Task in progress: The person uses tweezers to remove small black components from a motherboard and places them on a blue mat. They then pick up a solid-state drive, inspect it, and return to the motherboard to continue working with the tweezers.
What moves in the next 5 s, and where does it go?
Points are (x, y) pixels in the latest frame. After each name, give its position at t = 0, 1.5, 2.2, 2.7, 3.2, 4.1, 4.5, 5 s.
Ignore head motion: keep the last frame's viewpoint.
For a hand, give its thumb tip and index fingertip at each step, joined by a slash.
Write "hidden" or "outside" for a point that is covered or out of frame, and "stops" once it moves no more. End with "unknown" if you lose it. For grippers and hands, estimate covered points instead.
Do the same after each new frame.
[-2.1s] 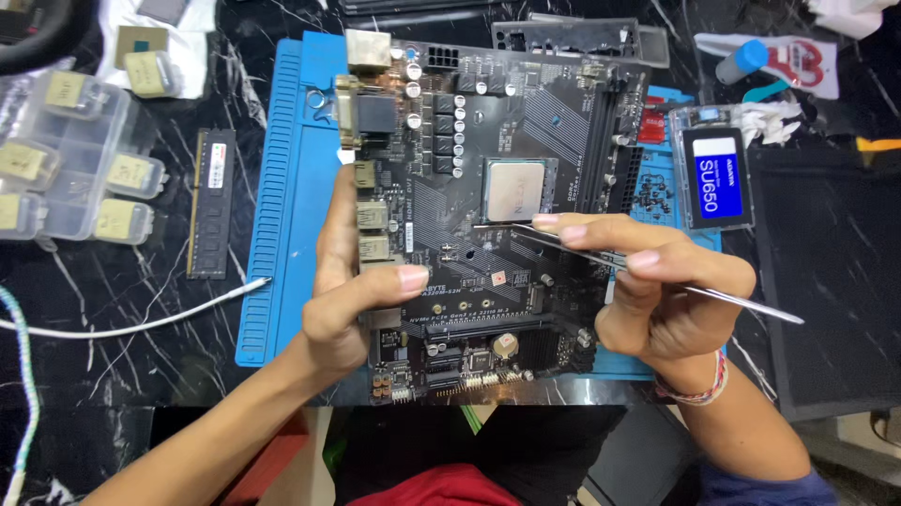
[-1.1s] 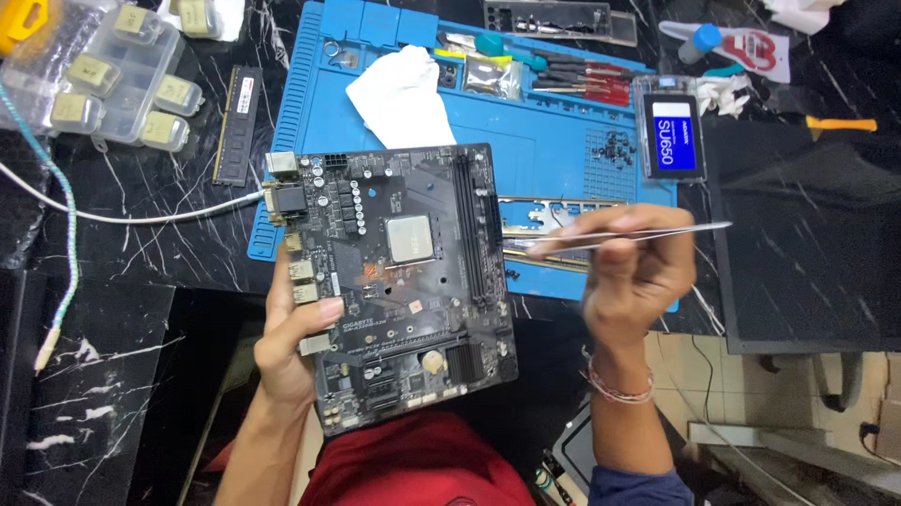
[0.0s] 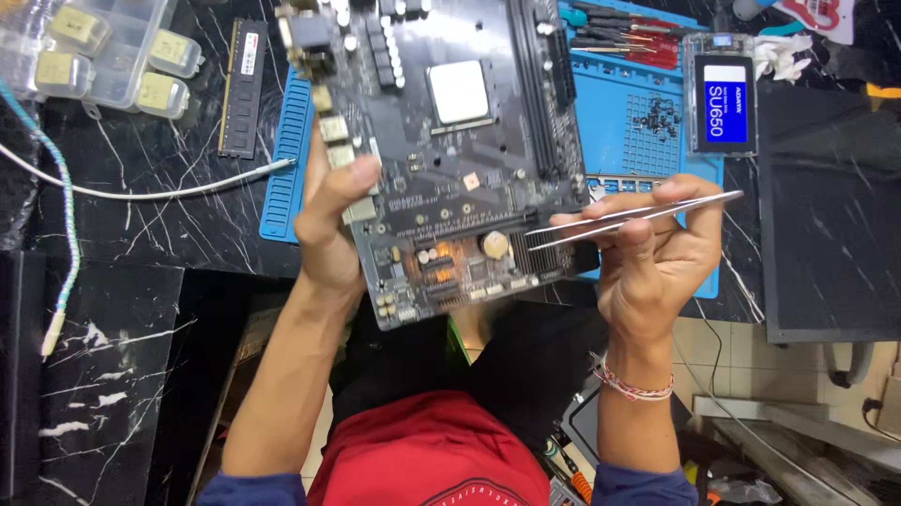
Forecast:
black Gigabyte motherboard: (448, 141) (423, 81) (415, 94) (428, 106) (440, 78) outside outside outside
long metal tweezers: (633, 218) (544, 249) (531, 269) (527, 260) (531, 227) (685, 37) (609, 119) (611, 122)
left hand: (369, 173)/(366, 97) (422, 172)/(398, 135) (413, 190)/(395, 151) (419, 200)/(407, 161) (434, 171)/(398, 115) (519, 51)/(500, 7) (514, 38)/outside (512, 36)/outside
right hand: (640, 228)/(660, 202) (536, 254)/(567, 255) (523, 282)/(551, 272) (512, 276)/(541, 264) (520, 233)/(548, 225) (594, 90)/(629, 46) (561, 136)/(587, 119) (566, 136)/(589, 121)

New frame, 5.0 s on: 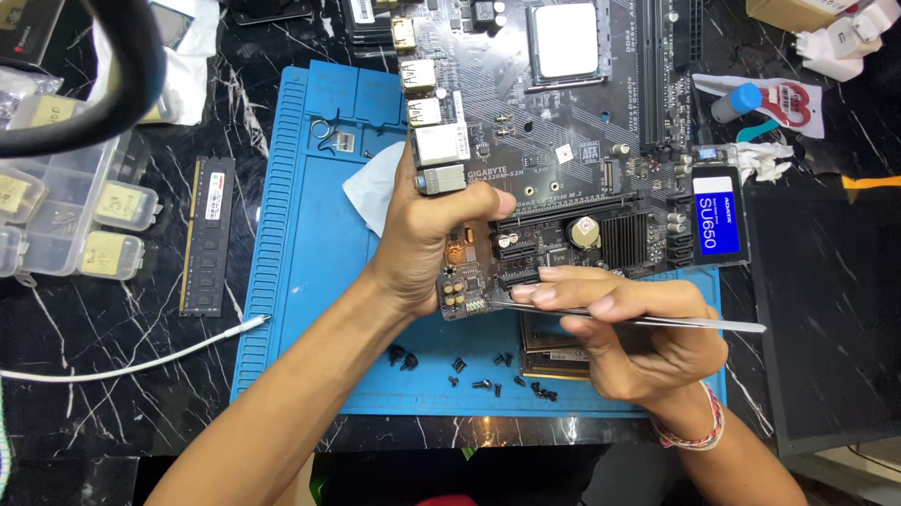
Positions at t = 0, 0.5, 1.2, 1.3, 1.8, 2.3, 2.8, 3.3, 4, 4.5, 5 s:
black Gigabyte motherboard: (552, 110) (558, 110) (560, 116) (560, 116) (560, 120) (562, 122) (562, 133) stops
long metal tweezers: (628, 316) (621, 324) (621, 317) (619, 318) (613, 326) (610, 323) (605, 317) (601, 313) (604, 323) (598, 321) (599, 330)
right hand: (578, 323)/(604, 313) (568, 326)/(592, 324) (574, 322)/(593, 319) (570, 323)/(595, 323) (567, 329)/(588, 330) (566, 329)/(587, 327) (555, 322)/(582, 322) (553, 320)/(585, 321) (555, 330)/(578, 327) (547, 322)/(573, 328) (553, 335)/(575, 335)

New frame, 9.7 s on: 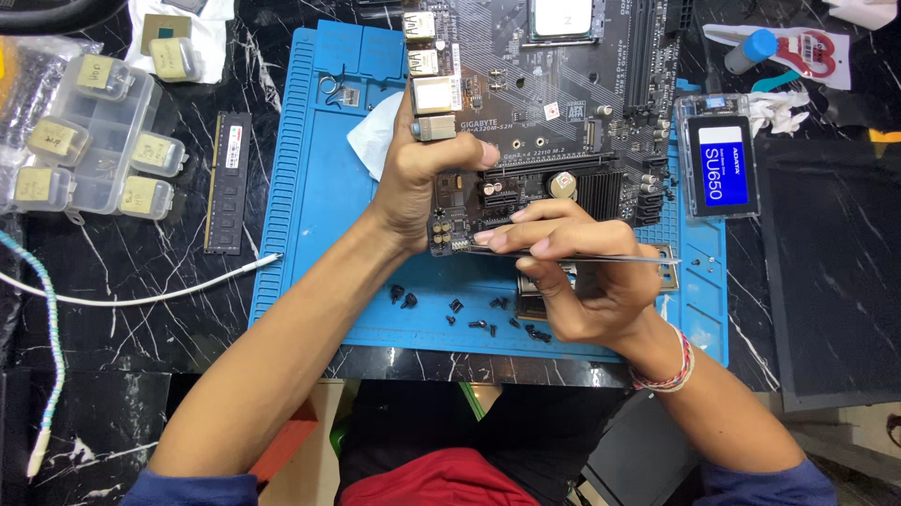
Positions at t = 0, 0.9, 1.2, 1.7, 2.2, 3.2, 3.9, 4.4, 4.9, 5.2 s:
black Gigabyte motherboard: (542, 70) (542, 70) (533, 65) (548, 76) (553, 79) (552, 81) (552, 82) (548, 78) (553, 84) (554, 85)
long metal tweezers: (573, 257) (565, 258) (571, 262) (602, 257) (577, 275) (580, 270) (579, 264) (620, 265) (601, 268) (599, 268)
left hand: (494, 159)/(472, 107) (492, 160)/(470, 107) (484, 152)/(482, 113) (492, 163)/(478, 112) (494, 167)/(473, 100) (494, 169)/(477, 106) (493, 170)/(477, 110) (487, 165)/(473, 116) (485, 170)/(465, 134) (486, 170)/(470, 129)
right hand: (531, 263)/(545, 261) (527, 261)/(542, 265) (530, 267)/(543, 265) (565, 262)/(582, 258) (540, 276)/(554, 279) (545, 277)/(559, 271) (549, 262)/(560, 268) (573, 267)/(593, 259) (560, 271)/(576, 269) (556, 273)/(571, 267)

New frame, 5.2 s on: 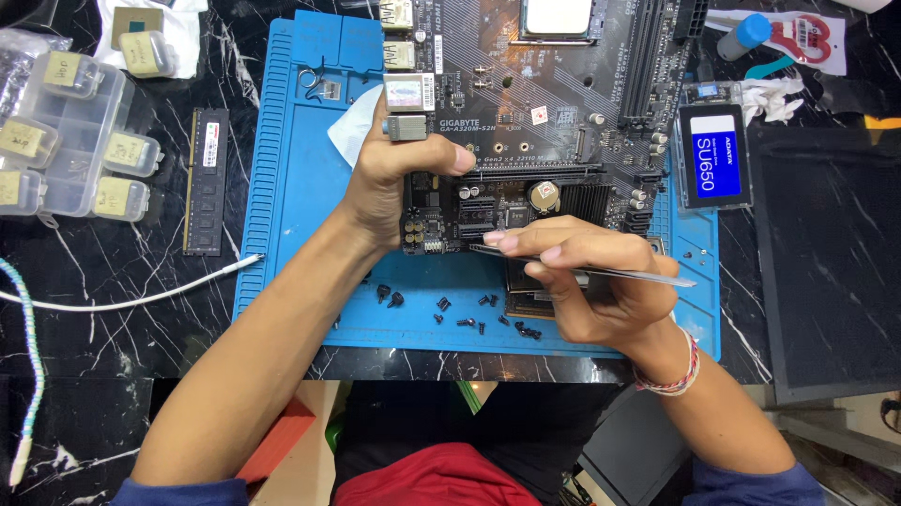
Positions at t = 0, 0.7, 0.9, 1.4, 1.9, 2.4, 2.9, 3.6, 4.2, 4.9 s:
long metal tweezers: (583, 266) (580, 260) (580, 261) (594, 252) (582, 254) (593, 248) (587, 254) (641, 244) (656, 266) (688, 272)
left hand: (468, 165)/(450, 121) (467, 162)/(454, 114) (467, 162)/(451, 110) (463, 156)/(459, 130) (465, 157)/(450, 113) (465, 158)/(461, 113) (465, 157)/(458, 110) (462, 157)/(447, 119) (450, 171)/(448, 163) (441, 151)/(444, 128)
right hand: (539, 271)/(553, 265) (541, 264)/(552, 260) (545, 266)/(554, 259) (548, 258)/(570, 252) (538, 260)/(559, 254) (547, 255)/(569, 252) (543, 261)/(563, 256) (570, 254)/(600, 240) (607, 268)/(633, 259) (629, 267)/(660, 267)

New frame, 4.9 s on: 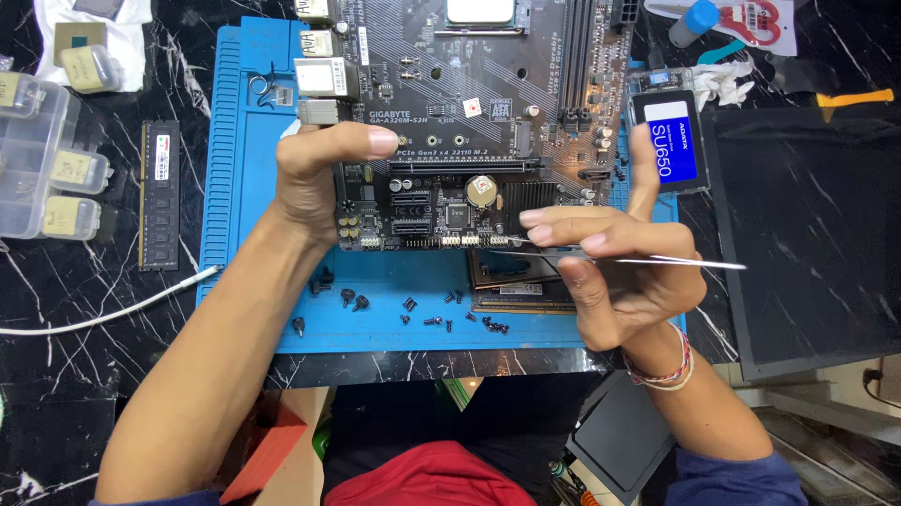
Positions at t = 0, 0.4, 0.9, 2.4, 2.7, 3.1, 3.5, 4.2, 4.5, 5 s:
black Gigabyte motherboard: (467, 67) (463, 64) (466, 69) (517, 105) (527, 118) (483, 216) (476, 220) (477, 195) stops
long metal tweezers: (626, 259) (637, 234) (623, 236) (744, 94) (730, 90) (704, 162) (648, 164) (613, 157) (607, 158) (621, 141)
left hand: (387, 152)/(391, 130) (356, 115)/(401, 79) (358, 114)/(409, 81) (414, 97)/(367, 125) (404, 107)/(374, 113) (393, 213)/(380, 200) (398, 222)/(389, 199) (396, 204)/(358, 144) (398, 203)/(353, 171) (445, 170)/(382, 129)
right hand: (573, 257)/(600, 255) (591, 244)/(621, 230) (575, 249)/(603, 238) (794, 94)/(771, 85) (791, 92)/(785, 78) (729, 152)/(683, 163) (669, 155)/(628, 173) (629, 145)/(597, 160) (625, 142)/(590, 159) (637, 124)/(598, 141)

